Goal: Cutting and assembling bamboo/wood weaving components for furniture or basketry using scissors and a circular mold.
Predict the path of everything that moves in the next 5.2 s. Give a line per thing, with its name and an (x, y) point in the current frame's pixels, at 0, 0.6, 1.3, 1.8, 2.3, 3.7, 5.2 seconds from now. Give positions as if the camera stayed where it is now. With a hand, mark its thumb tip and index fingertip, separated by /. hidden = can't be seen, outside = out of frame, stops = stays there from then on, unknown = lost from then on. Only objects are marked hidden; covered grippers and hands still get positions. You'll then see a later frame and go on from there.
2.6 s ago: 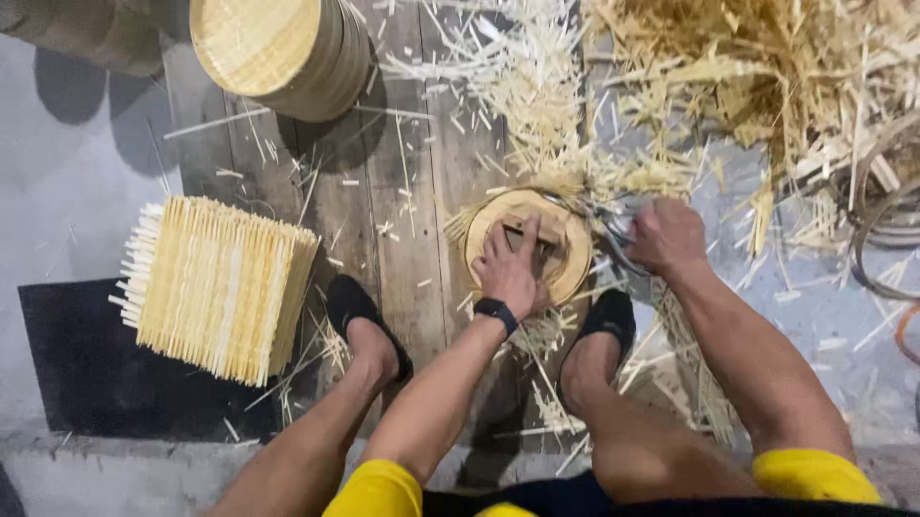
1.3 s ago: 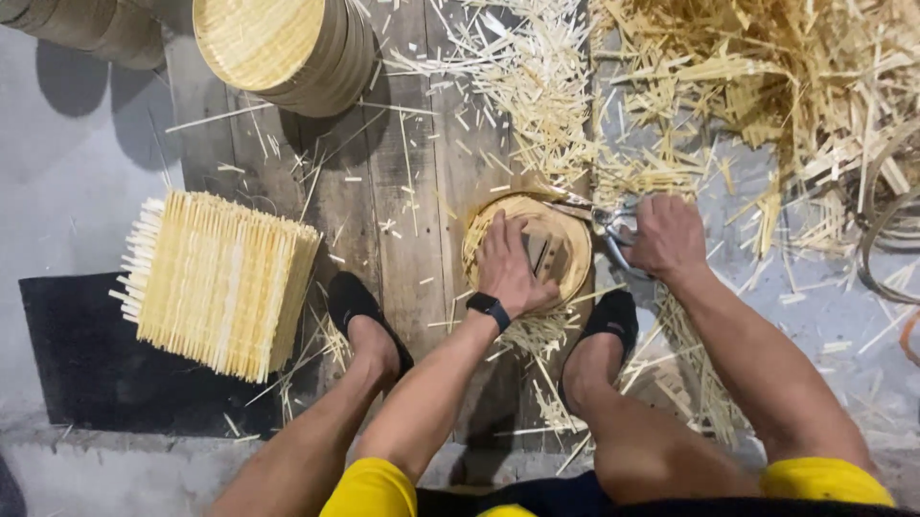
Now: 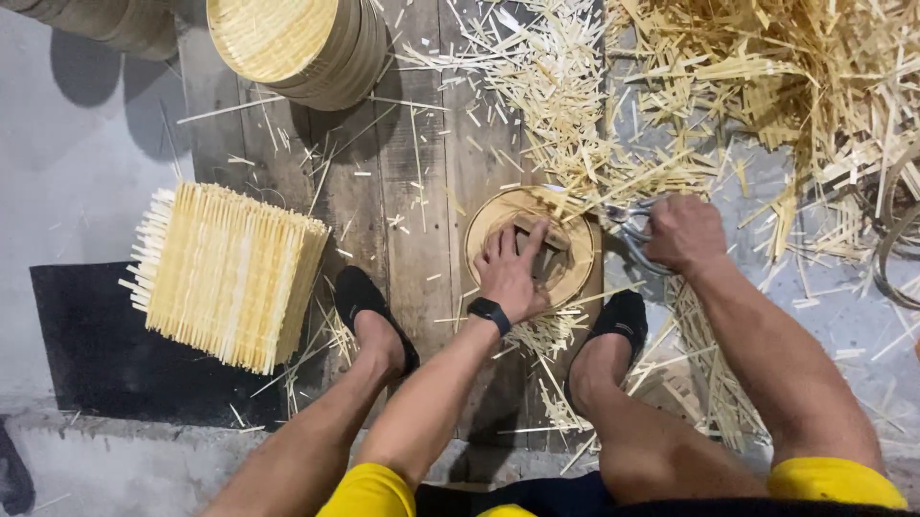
large metal scissors: (621, 217) (619, 217) (698, 206) (707, 218) stops
round wooden mold with block handle: (532, 251) (533, 249) (545, 258) (549, 270) (545, 268) (538, 261) (709, 259)
round woven bamboo tray: (532, 253) (533, 251) (545, 260) (549, 271) (545, 269) (527, 265) (361, 53)
left hand: (540, 300)/(544, 218) (521, 267)/(560, 234) (557, 267)/(521, 218) (542, 208)/(534, 206) (487, 255)/(480, 258) (481, 262)/(491, 294) (360, 150)/(367, 133)
right hand: (647, 233)/(664, 217) (627, 236)/(663, 213) (682, 244)/(741, 221) (602, 245)/(607, 245) (603, 280)/(604, 280) (525, 277)/(585, 229) (684, 267)/(779, 234)

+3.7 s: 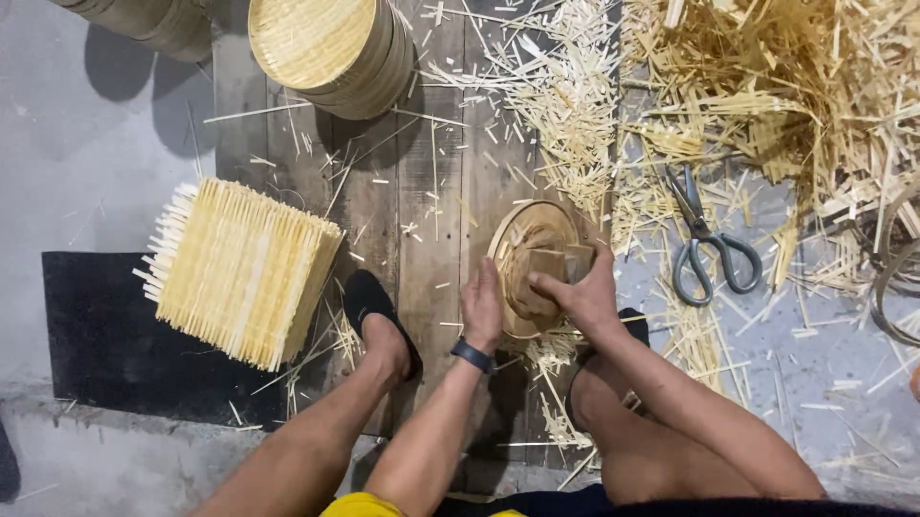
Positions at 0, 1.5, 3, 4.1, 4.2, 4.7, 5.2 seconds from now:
round wooden mold with block handle: (543, 267) (706, 277) (533, 237) (537, 232) (537, 232) hidden hidden
round woven bamboo tray: (532, 270) (389, 55) (319, 7) stops
woven bamboo mat: (241, 271) (241, 271) (241, 271) (219, 272) (190, 261) (527, 252) (539, 237)
left hand: (487, 265)/(494, 297) (380, 147)/(388, 130) (472, 238)/(475, 225) (241, 279)/(251, 278) (219, 260)/(227, 273) (510, 335)/(520, 312) (474, 244)/(461, 241)
right hand: (531, 280)/(590, 239) (681, 283)/(773, 256) (583, 253)/(581, 252) (616, 274)/(604, 282) (621, 271)/(608, 279) (598, 251)/(603, 247) (611, 241)/(631, 246)

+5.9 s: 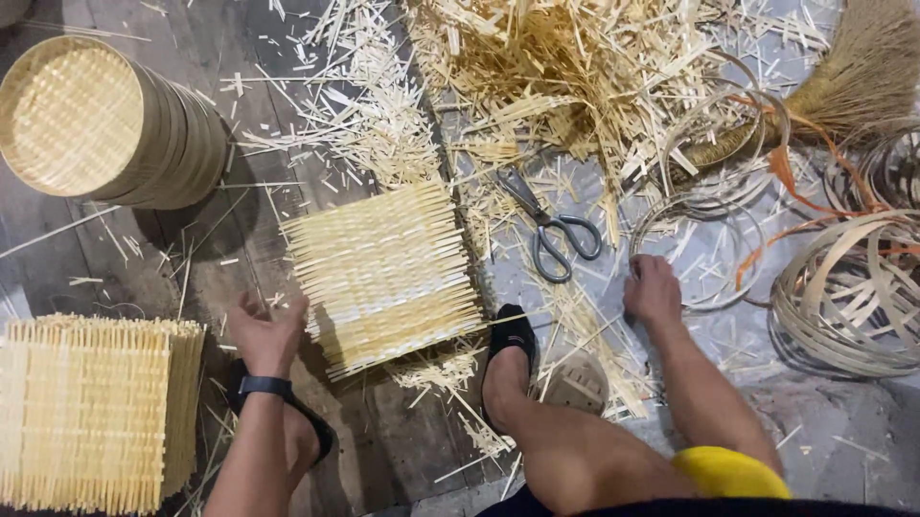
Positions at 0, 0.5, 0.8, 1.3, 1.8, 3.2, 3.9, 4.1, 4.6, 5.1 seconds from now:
woven bamboo mat: (384, 276) (384, 276) (384, 276) (384, 276) (384, 276) (384, 276) (384, 276) (384, 276) (384, 276) (383, 239)
thin bamboo hoop: (693, 256) (692, 224) (632, 266) (448, 395) (319, 250) (377, 258) (387, 263) (388, 263) (391, 273) (388, 250)
left hand: (302, 299)/(243, 294) (267, 308)/(202, 295) (445, 313)/(418, 264) (294, 236)/(352, 303) (205, 290)/(243, 287) (322, 282)/(314, 283) (332, 284)/(323, 286) (336, 284)/(326, 285) (336, 292)/(321, 285) (349, 193)/(352, 189)
right hand: (629, 279)/(635, 261) (683, 257)/(688, 246) (528, 271)/(481, 226) (350, 314)/(364, 309) (404, 163)/(389, 199) (429, 231)/(432, 213) (435, 235)/(440, 227) (437, 237)/(440, 230) (443, 249)/(451, 233) (372, 326)/(352, 284)

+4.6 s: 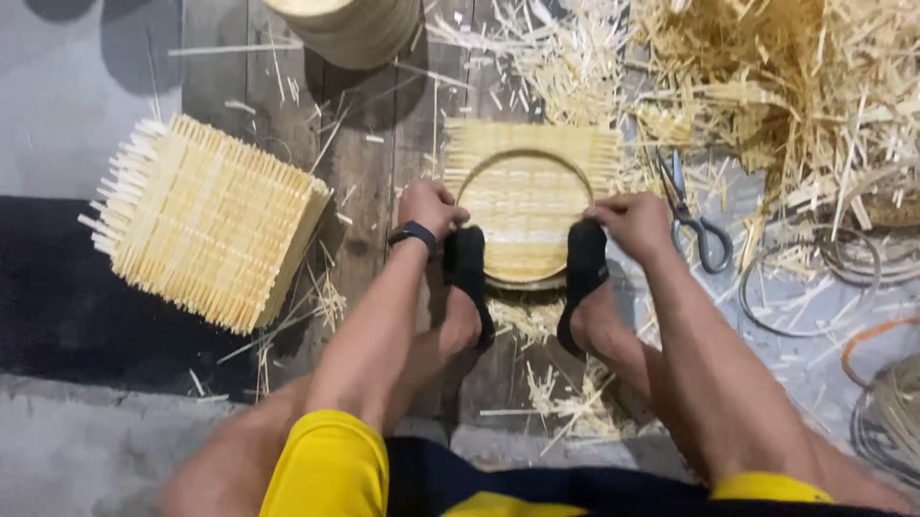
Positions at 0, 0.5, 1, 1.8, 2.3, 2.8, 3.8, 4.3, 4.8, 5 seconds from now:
large metal scissors: (683, 215) (683, 215) (683, 215) (698, 223) (680, 228) (620, 253) (601, 217) (599, 219) (605, 219) (608, 224)
round wooden mold with block handle: hidden hidden hidden (529, 217) (534, 211) (529, 221) (536, 242) (538, 240) (535, 236) (528, 229)
woven bamboo mat: (528, 204) (547, 179) (527, 203) (533, 225) (541, 212) (533, 222) (538, 243) (541, 241) (538, 236) (530, 229)
thin bamboo hoop: (525, 215) (538, 192) (527, 210) (530, 222) (534, 211) (529, 221) (536, 242) (538, 240) (535, 236) (528, 229)
left hand: (465, 211)/(453, 199) (528, 121)/(527, 119) (522, 133)/(507, 148) (492, 255)/(504, 245) (567, 230)/(524, 162) (549, 249)/(532, 181) (530, 272)/(555, 208) (544, 280)/(550, 200) (575, 254)/(535, 200) (565, 259)/(543, 203)
right hand: (588, 214)/(600, 201) (489, 257)/(490, 210) (556, 135)/(556, 154) (698, 269)/(704, 262) (669, 277)/(679, 269) (612, 238)/(613, 249) (623, 241)/(646, 222) (631, 240)/(641, 221) (627, 227)/(638, 210) (634, 232)/(644, 222)

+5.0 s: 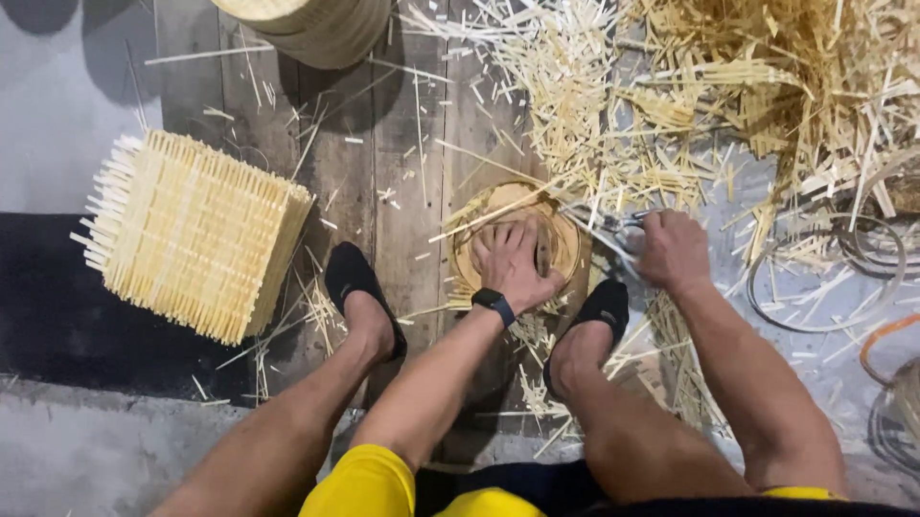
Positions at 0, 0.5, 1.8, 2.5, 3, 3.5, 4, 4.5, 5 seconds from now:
large metal scissors: (611, 230) (601, 220) (594, 220) (606, 221) (614, 219) (640, 218) (712, 182) stops
round wooden mold with block handle: (517, 243) (523, 253) (524, 255) (517, 252) (519, 259) (514, 258) (524, 262) (532, 266) (525, 262)
woven bamboo mat: (517, 246) (523, 254) (523, 257) (517, 254) (519, 260) (513, 259) (523, 264) (530, 269) (523, 265)
thin bamboo hoop: (517, 243) (523, 252) (523, 256) (517, 253) (519, 259) (513, 258) (523, 262) (530, 267) (523, 264)
left hand: (556, 274)/(533, 216) (536, 301)/(552, 238) (531, 294)/(538, 221) (560, 282)/(527, 208) (538, 297)/(554, 242) (534, 300)/(557, 251) (508, 202)/(499, 202) (533, 202)/(524, 203) (467, 251)/(469, 255)
right hand: (639, 238)/(651, 228) (612, 240)/(639, 215) (603, 244)/(638, 219) (627, 244)/(643, 223) (622, 238)/(643, 219) (643, 218)/(649, 206) (653, 235)/(670, 225) (582, 252)/(586, 257) (582, 273)/(587, 275)

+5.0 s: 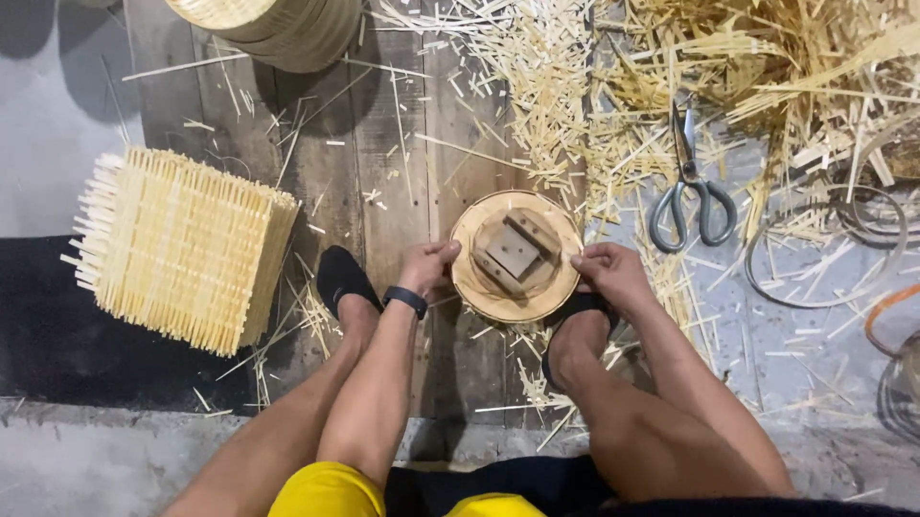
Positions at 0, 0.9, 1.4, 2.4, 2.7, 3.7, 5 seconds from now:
round wooden mold with block handle: (516, 254) (522, 234) (518, 257) (683, 215) (676, 235) (675, 234) (684, 227)
woven bamboo mat: (516, 257) (522, 237) (516, 259) (485, 211) (487, 212) outside outside
thin bamboo hoop: (516, 256) (522, 237) (516, 259) (485, 211) (487, 212) outside outside
left hand: (458, 246)/(460, 250) (492, 281)/(485, 267) (445, 227)/(473, 227) (423, 258)/(422, 240) (449, 283)/(468, 260) (243, 19)/outside (281, 32)/outside
right hand: (573, 263)/(579, 264) (567, 254)/(577, 260) (513, 302)/(502, 236) (647, 235)/(710, 180) (641, 242)/(715, 186) (641, 250)/(708, 189) (650, 245)/(711, 208)

